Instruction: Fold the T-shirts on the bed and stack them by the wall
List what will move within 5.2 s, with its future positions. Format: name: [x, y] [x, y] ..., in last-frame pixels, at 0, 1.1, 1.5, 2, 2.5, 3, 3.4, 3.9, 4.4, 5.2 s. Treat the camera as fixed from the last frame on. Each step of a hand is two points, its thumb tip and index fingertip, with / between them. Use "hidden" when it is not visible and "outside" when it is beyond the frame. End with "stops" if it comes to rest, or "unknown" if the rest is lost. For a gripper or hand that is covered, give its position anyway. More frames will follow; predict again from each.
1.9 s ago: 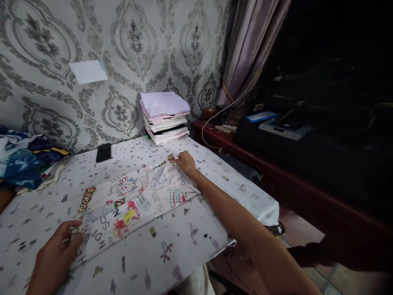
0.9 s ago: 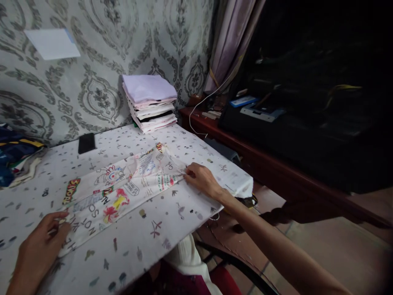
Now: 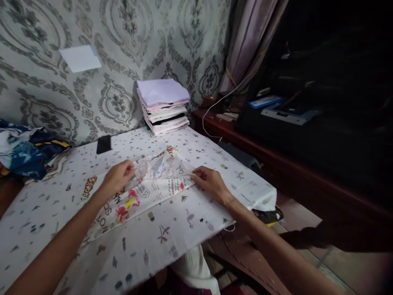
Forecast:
white T-shirt with colorful cartoon print: [140, 188] [142, 187] [134, 186] [142, 185] [135, 190] [140, 185] [137, 192] [141, 191] [140, 188] [120, 195]
left hand: [133, 170]/[133, 170] [145, 164]/[144, 162] [159, 178]/[156, 165] [144, 187]/[138, 173] [89, 206]/[88, 192] [91, 179]/[90, 177] [98, 175]/[99, 169] [166, 154]/[174, 143] [158, 151]/[159, 150] [120, 165]/[129, 163]
right hand: [192, 176]/[193, 176] [196, 177]/[193, 175] [163, 164]/[158, 161] [160, 163]/[161, 154] [153, 170]/[150, 164] [81, 253]/[85, 245] [163, 183]/[161, 175] [191, 178]/[194, 172] [184, 175]/[186, 178] [133, 212]/[137, 211]

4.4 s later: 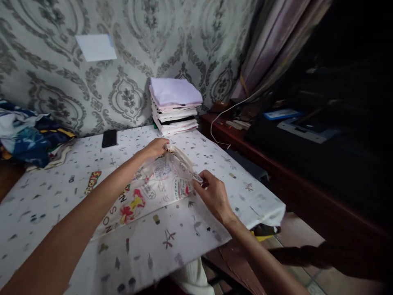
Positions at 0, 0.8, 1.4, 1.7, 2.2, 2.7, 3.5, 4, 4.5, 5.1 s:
white T-shirt with colorful cartoon print: [146, 188] [125, 194] [130, 196] [131, 194] [106, 198] [103, 196] [105, 199] [101, 201] [112, 191] [118, 195]
left hand: [166, 152]/[166, 151] [127, 162]/[135, 161] [155, 159]/[158, 153] [149, 159]/[159, 156] [109, 157]/[110, 155] [83, 177]/[89, 174] [122, 163]/[127, 157] [110, 176]/[108, 172] [90, 186]/[89, 179] [95, 193]/[89, 186]
right hand: [194, 181]/[196, 185] [139, 214]/[142, 213] [146, 219]/[145, 205] [166, 195]/[171, 192] [123, 207]/[121, 205] [81, 231]/[78, 234] [59, 274]/[68, 232] [115, 206]/[125, 204] [136, 172]/[140, 169] [110, 199]/[117, 180]

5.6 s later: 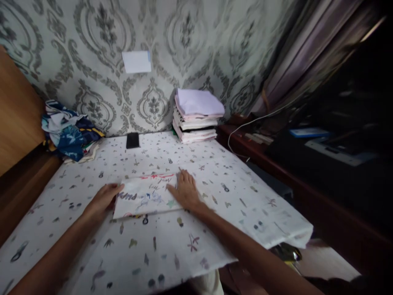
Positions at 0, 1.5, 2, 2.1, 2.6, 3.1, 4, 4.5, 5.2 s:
white T-shirt with colorful cartoon print: [149, 195] [198, 98] [204, 99] [205, 99] [200, 99] stops
blue and white Spider T-shirt: [64, 131] [64, 131] [64, 131] [64, 131] [66, 131] [162, 182] [167, 191] [169, 192] [176, 173]
left hand: [127, 186]/[121, 188] [192, 100]/[188, 91] [157, 126]/[157, 120] [133, 131]/[134, 127] [78, 133]/[76, 135] [188, 211]/[190, 205] [128, 181]/[125, 180] [132, 173]/[129, 169] unknown
right hand: [168, 185]/[176, 174] [214, 95]/[214, 90] unknown

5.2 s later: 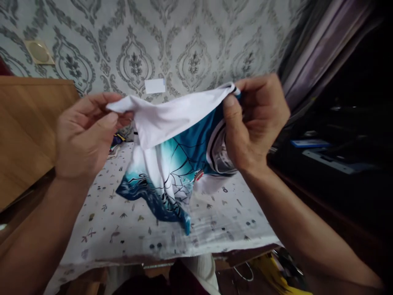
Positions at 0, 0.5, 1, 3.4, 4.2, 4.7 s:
blue and white Spider T-shirt: [175, 160] [200, 221] [161, 180] [160, 184] [159, 182] [158, 186]
left hand: [128, 120]/[121, 98] [115, 223]/[118, 215] [120, 158]/[116, 158] [131, 161]/[128, 160] [131, 157]/[129, 155] [130, 158]/[128, 156]

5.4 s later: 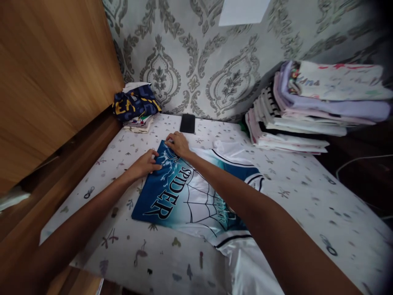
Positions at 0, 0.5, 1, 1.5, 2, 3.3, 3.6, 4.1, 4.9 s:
blue and white Spider T-shirt: [198, 197] [195, 195] [198, 196] [198, 197] [211, 209] [203, 203] [195, 197] [198, 200] [200, 206]
left hand: [163, 167]/[158, 157] [150, 182]/[149, 172] [153, 176]/[156, 169] [162, 184]/[164, 171] [228, 245]/[228, 225] [166, 183]/[171, 171] [170, 150]/[169, 145] [175, 144]/[173, 143] [167, 155]/[168, 154]
right hand: [165, 141]/[167, 141] [165, 139]/[163, 141] [171, 177]/[166, 172] outside/[201, 273] outside [257, 203]/[249, 200] [252, 158]/[248, 156] [246, 144]/[249, 141] [273, 186]/[265, 182]

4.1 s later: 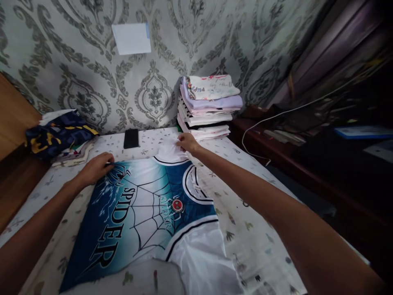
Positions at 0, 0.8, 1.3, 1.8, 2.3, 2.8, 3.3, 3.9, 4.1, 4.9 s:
blue and white Spider T-shirt: [149, 213] [147, 219] [151, 212] [147, 214] [148, 213] [148, 215] [147, 220] [149, 219] [148, 201] [148, 195]
left hand: [112, 166]/[111, 165] [104, 181]/[107, 180] [109, 165]/[110, 165] [99, 174]/[103, 174] [104, 180]/[109, 175] [126, 185]/[123, 170] [85, 294]/[97, 259] [80, 247]/[83, 240] [95, 213]/[93, 211] unknown
right hand: [177, 145]/[177, 142] [196, 174]/[189, 173] [174, 147]/[179, 142] [183, 162]/[185, 165] [182, 168]/[183, 173] [168, 174]/[166, 161] [246, 288]/[222, 265] [215, 227]/[211, 225] [193, 181]/[202, 184] [199, 188]/[188, 180]

